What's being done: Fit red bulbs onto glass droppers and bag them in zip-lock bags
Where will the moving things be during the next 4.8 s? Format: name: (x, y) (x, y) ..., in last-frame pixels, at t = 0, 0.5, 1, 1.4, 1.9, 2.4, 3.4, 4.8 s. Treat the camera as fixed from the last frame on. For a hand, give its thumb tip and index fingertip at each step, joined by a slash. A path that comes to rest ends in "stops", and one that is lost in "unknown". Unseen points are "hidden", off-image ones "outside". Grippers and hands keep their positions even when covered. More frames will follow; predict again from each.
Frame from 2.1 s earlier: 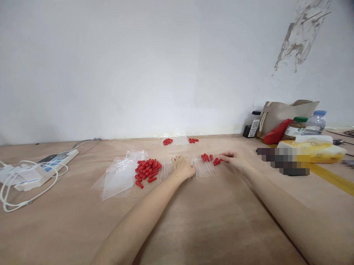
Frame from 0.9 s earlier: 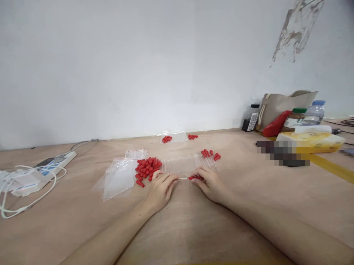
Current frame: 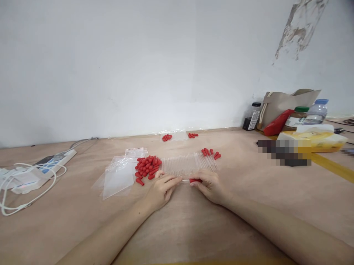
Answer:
red rubber bulb: (195, 180) (194, 186) (192, 183) (191, 184) (217, 139) (209, 151) hidden hidden
clear glass dropper tube: (185, 181) (185, 185) (184, 185) (184, 184) (211, 150) (213, 162) hidden hidden
red rubber bulb: (216, 154) (216, 154) (216, 154) (216, 154) (216, 154) (217, 152) (219, 149) (197, 173)
left hand: (175, 184)/(184, 180) (177, 185)/(185, 183) (179, 187)/(186, 184) (180, 186)/(186, 183) (177, 183)/(180, 174) (176, 184)/(181, 180) (197, 156)/(190, 157) (177, 180)/(180, 180)
right hand: (193, 182)/(188, 182) (191, 188)/(189, 186) (188, 186)/(187, 186) (189, 186)/(185, 184) (214, 136)/(214, 132) (206, 148)/(206, 146) (219, 145)/(221, 149) (196, 176)/(192, 175)

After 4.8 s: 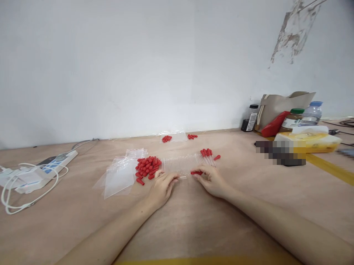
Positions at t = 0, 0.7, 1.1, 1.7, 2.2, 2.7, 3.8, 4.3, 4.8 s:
red rubber bulb: (196, 173) (194, 181) (195, 185) (195, 187) (194, 178) (215, 144) (215, 152) stops
clear glass dropper tube: (181, 178) (185, 180) (186, 184) (186, 187) (187, 181) (217, 162) stops
red rubber bulb: (217, 158) (217, 158) (217, 158) (217, 158) (217, 158) (217, 158) (224, 154) (221, 157) (224, 158)
left hand: (176, 180)/(179, 180) (178, 183)/(184, 184) (179, 185)/(185, 187) (182, 186)/(186, 188) (184, 188)/(188, 184) (184, 189)/(187, 187) (182, 188)/(186, 186) (197, 157)/(192, 159) (199, 156)/(195, 157)
right hand: (195, 176)/(191, 175) (193, 183)/(188, 182) (194, 186)/(191, 187) (192, 189)/(191, 188) (191, 182)/(188, 178) (211, 146)/(213, 143) (222, 158)/(221, 158) (217, 161)/(216, 160) (219, 159)/(219, 158)

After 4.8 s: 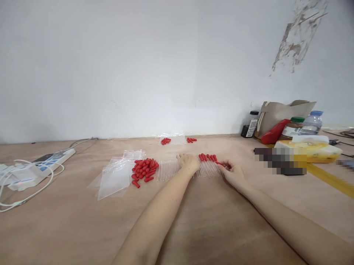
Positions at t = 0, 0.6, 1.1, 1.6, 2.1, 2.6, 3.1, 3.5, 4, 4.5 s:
red rubber bulb: (222, 164) (188, 178) (184, 183) (184, 187) (184, 188) (185, 184) (201, 152) (211, 152) hidden hidden
clear glass dropper tube: (195, 170) (177, 180) (177, 184) (178, 187) (179, 188) (178, 186) (197, 173) (216, 167) hidden hidden
left hand: (198, 160)/(193, 160) (172, 184)/(174, 183) (173, 187)/(175, 186) (174, 189)/(176, 189) (176, 189)/(178, 191) (177, 188)/(180, 187) (177, 191)/(181, 185) (177, 191)/(181, 191) stops
right hand: (218, 164)/(217, 163) (191, 181)/(187, 180) (187, 186)/(182, 185) (185, 188)/(180, 187) (184, 191)/(181, 190) (184, 187)/(181, 186) (200, 155)/(200, 153) (210, 153)/(209, 151) (211, 162)/(213, 164) (210, 164)/(214, 167)

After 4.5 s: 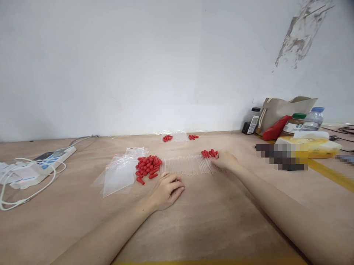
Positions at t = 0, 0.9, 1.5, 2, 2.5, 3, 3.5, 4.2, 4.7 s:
red rubber bulb: hidden hidden (154, 174) (177, 189) (181, 183) (180, 181) (183, 188) (184, 190) (213, 152)
clear glass dropper tube: (213, 166) (200, 168) (198, 173) (195, 179) (191, 183) (189, 183) (191, 186) (191, 189) (218, 161)
left hand: (183, 188)/(186, 189) (161, 170)/(160, 171) (156, 174)/(157, 176) (179, 190)/(183, 189) (182, 185)/(184, 184) (183, 183)/(185, 182) (186, 189)/(187, 191) (186, 190)/(187, 190) (181, 188)/(186, 182)
right hand: (213, 160)/(216, 163) (206, 172)/(205, 172) (207, 175)/(203, 175) (204, 181)/(200, 182) (200, 185)/(196, 186) (196, 186)/(193, 187) (200, 186)/(195, 187) (195, 187)/(196, 191) (213, 157)/(215, 163)

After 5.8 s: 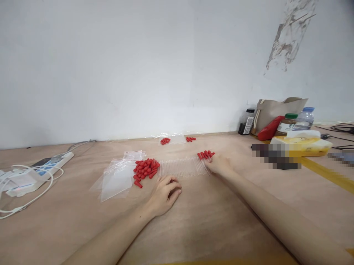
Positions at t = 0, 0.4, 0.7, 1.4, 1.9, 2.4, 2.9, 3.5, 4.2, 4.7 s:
clear glass dropper tube: hidden hidden hidden (234, 151) (220, 156) (196, 165) (187, 182) (185, 179) (185, 181) (185, 184)
left hand: (179, 190)/(183, 190) (179, 190)/(183, 190) (179, 190)/(183, 189) (150, 168)/(150, 170) (152, 170)/(151, 171) (149, 167)/(150, 167) (160, 164)/(161, 165) (173, 182)/(175, 178) (177, 184)/(180, 181) (179, 186)/(180, 185)

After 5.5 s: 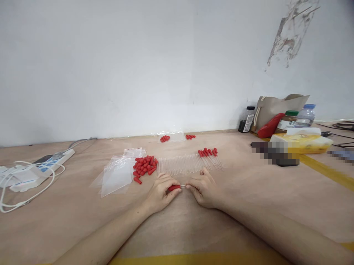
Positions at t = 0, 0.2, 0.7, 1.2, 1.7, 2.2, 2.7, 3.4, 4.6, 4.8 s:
red rubber bulb: (174, 188) (174, 187) (188, 159) (212, 151) hidden hidden hidden hidden hidden hidden
clear glass dropper tube: (184, 186) (184, 185) (197, 165) (217, 159) hidden hidden hidden hidden hidden hidden
red rubber bulb: (138, 180) (138, 180) (138, 180) (138, 180) (138, 180) (138, 180) (138, 180) (138, 180) (174, 187) (173, 182)
left hand: (181, 189)/(181, 189) (180, 187)/(181, 188) (176, 187)/(177, 172) (176, 188)/(179, 185) (175, 188)/(179, 184) (176, 188)/(179, 185) (176, 187)/(179, 184) (175, 187)/(179, 183) (177, 189)/(179, 187) (177, 184)/(179, 183)
right hand: (189, 185)/(189, 190) (189, 184)/(188, 188) (201, 167)/(199, 168) (215, 155)/(215, 154) (205, 162)/(208, 165) (205, 162)/(207, 167) (212, 155)/(217, 159) (210, 169)/(213, 170) (205, 174)/(206, 167) (207, 165)/(205, 162)

